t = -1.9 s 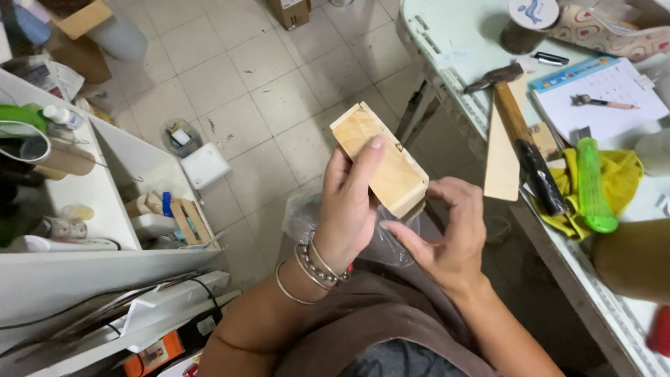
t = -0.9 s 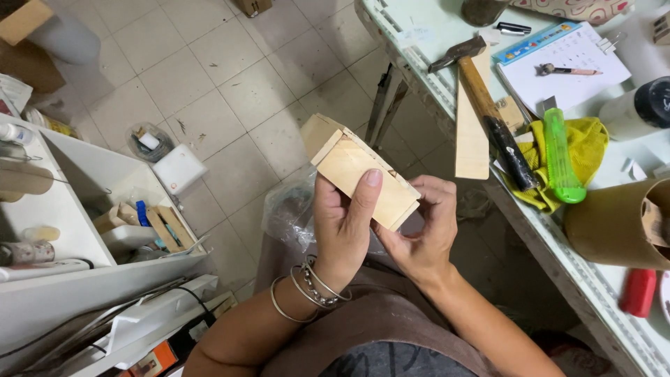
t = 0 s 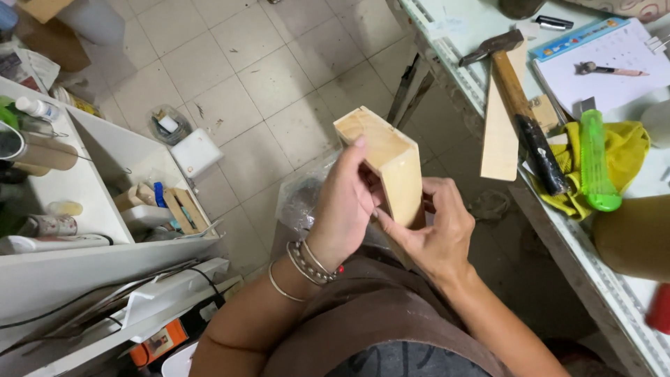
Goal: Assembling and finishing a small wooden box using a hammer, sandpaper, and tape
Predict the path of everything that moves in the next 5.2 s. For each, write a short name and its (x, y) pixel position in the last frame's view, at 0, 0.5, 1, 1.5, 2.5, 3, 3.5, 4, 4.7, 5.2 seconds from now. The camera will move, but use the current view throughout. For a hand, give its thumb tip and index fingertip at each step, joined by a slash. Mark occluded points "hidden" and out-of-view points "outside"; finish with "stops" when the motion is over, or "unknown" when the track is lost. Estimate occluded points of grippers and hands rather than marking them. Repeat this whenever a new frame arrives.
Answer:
small wooden box: (389, 163) (379, 180) (362, 165) (352, 158) (366, 159) (312, 213) (277, 210) (273, 212) (296, 237) (293, 249)
small folded piece of sandpaper: hidden hidden hidden hidden hidden hidden hidden hidden (341, 266) (333, 282)
left hand: (364, 137)/(385, 137) (309, 111)/(347, 103) (295, 102)/(319, 92) (271, 102)/(298, 91) (369, 138)/(364, 144) (323, 225)/(314, 223) (302, 240)/(297, 240) (290, 237)/(291, 239) (309, 244)/(312, 244) (306, 257)/(310, 262)
right hand: (379, 210)/(417, 185) (473, 185)/(469, 191) (454, 220)/(438, 183) (397, 254)/(427, 190) (378, 246)/(407, 228) (538, 167)/(543, 154) unknown

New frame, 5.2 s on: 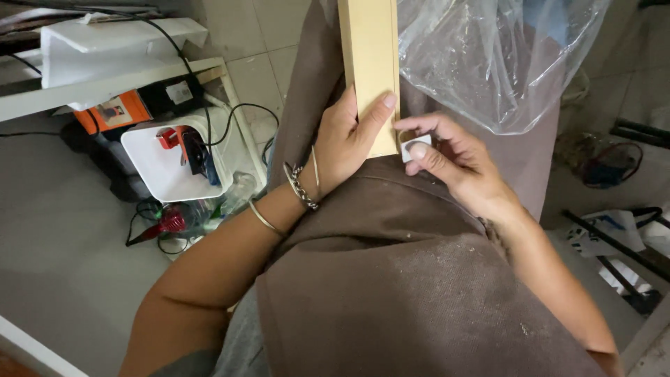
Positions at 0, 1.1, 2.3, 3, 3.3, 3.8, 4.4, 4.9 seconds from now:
small wooden box: (371, 65) (354, 68) (337, 45) (429, 70) (424, 70) (401, 84) (407, 77) (399, 90)
small folded piece of sandpaper: (416, 148) (410, 128) (377, 123) (438, 134) (484, 66) (408, 71) (358, 90) hidden
left hand: (396, 91)/(386, 99) (371, 103)/(366, 115) (339, 81)/(351, 97) (386, 60)/(405, 73) (368, 85)/(387, 95) (337, 92)/(362, 88) (344, 99)/(364, 88) (343, 97)/(363, 86)
right hand: (417, 147)/(405, 118) (404, 129)/(405, 125) (402, 120)/(387, 124) (445, 140)/(441, 134) (481, 76)/(481, 73) (419, 96)/(409, 88) (406, 99)/(384, 81) (444, 73)/(415, 53)

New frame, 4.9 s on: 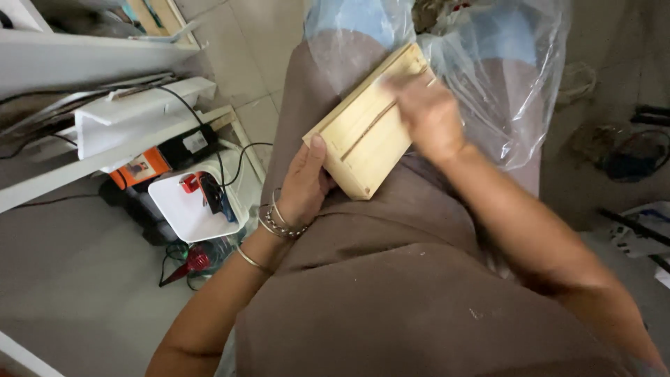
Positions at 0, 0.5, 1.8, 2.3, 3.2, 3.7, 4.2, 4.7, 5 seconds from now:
small wooden box: (370, 120) (371, 120) (374, 121) (371, 123) (369, 122) (374, 111) (368, 121) (374, 107) (373, 111)
small folded piece of sandpaper: hidden hidden hidden hidden (391, 91) (344, 132) (394, 61) (337, 126) hidden
left hand: (315, 135)/(338, 120) (319, 135)/(341, 116) (323, 138)/(345, 117) (322, 134)/(338, 120) (329, 135)/(340, 124) (325, 134)/(339, 124) (327, 135)/(340, 123) (321, 136)/(334, 125) (318, 136)/(339, 123)
right hand: (413, 97)/(379, 85) (418, 93)/(392, 82) (439, 61)/(408, 52) (407, 106)/(397, 102) (396, 110)/(388, 111) (363, 138)/(353, 136) (397, 95)/(394, 97) (365, 156)/(354, 139) (377, 136)/(372, 130)

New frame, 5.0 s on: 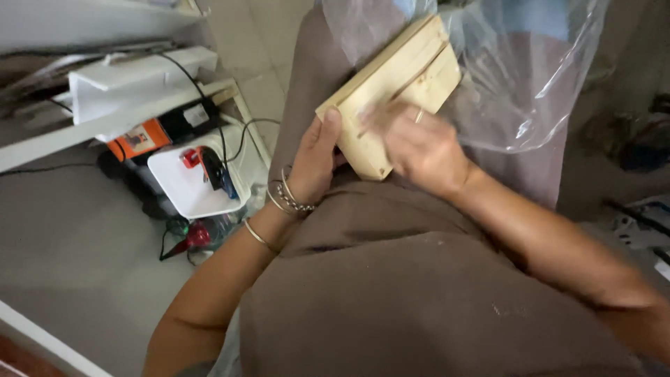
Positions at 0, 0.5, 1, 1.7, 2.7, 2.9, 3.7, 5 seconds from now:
small wooden box: (389, 92) (386, 106) (386, 97) (390, 103) (365, 105) (369, 105) (368, 103) (393, 99)
small folded piece of sandpaper: hidden hidden hidden (390, 67) hidden hidden hidden (481, 58)
left hand: (331, 116)/(352, 104) (333, 116)/(353, 104) (336, 115)/(354, 101) (333, 115)/(356, 105) (278, 103)/(318, 107) (274, 100)/(316, 102) (274, 103)/(312, 102) (303, 132)/(320, 151)
right hand: (392, 119)/(387, 113) (435, 81)/(415, 64) (435, 67)/(416, 65) (431, 84)/(397, 57) (445, 40)/(449, 41) (449, 30)/(452, 39) (506, 29)/outside (508, 56)/(491, 53)

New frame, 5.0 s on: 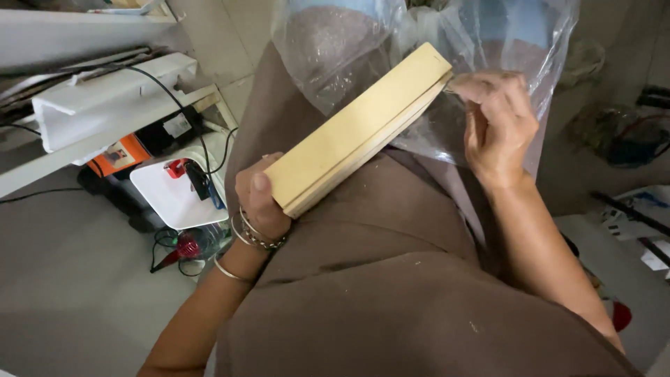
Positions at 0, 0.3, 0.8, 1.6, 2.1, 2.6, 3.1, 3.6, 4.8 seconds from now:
small wooden box: (358, 131) (361, 141) (362, 153) (368, 161) (374, 168) (367, 172) (367, 176) (373, 168) (402, 188)
small folded piece of sandpaper: (448, 87) hidden hidden hidden hidden hidden hidden hidden (455, 159)
left hand: (263, 174)/(287, 184) (278, 186)/(273, 206) (289, 197)/(279, 210) (312, 213)/(308, 217) (320, 215)/(310, 218) (324, 218)/(314, 215) (322, 217)/(320, 214) (308, 202)/(324, 198) (421, 218)/(405, 208)
right hand: (476, 85)/(457, 84) (458, 92)/(452, 90) (473, 96)/(453, 98) (437, 146)/(431, 142) (407, 181)/(398, 179) (357, 227)/(348, 225) (431, 167)/(427, 174) (490, 124)/(486, 120) (450, 184)/(434, 158)

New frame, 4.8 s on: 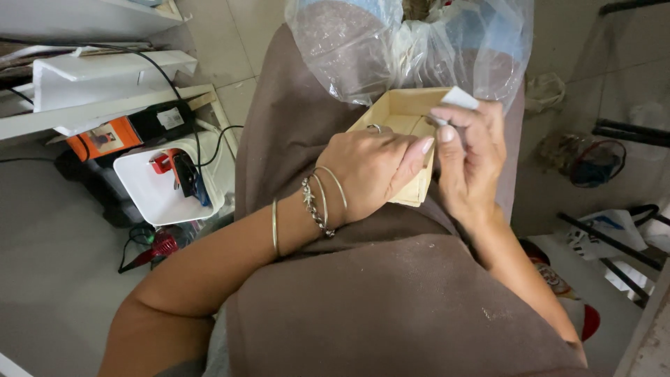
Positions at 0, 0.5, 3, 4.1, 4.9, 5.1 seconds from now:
small wooden box: (408, 131) (383, 132) (352, 73) (397, 88) (446, 111) (436, 112)
small folded piece of sandpaper: (456, 102) (418, 97) hidden hidden hidden hidden
left hand: (427, 151)/(408, 156) (425, 155)/(406, 161) (352, 169)/(337, 170) (363, 226)/(339, 198) (342, 223)/(340, 211) (337, 228)/(333, 215)
right hand: (452, 124)/(438, 105) (430, 112)/(405, 94) (555, 189)/(538, 176) unknown

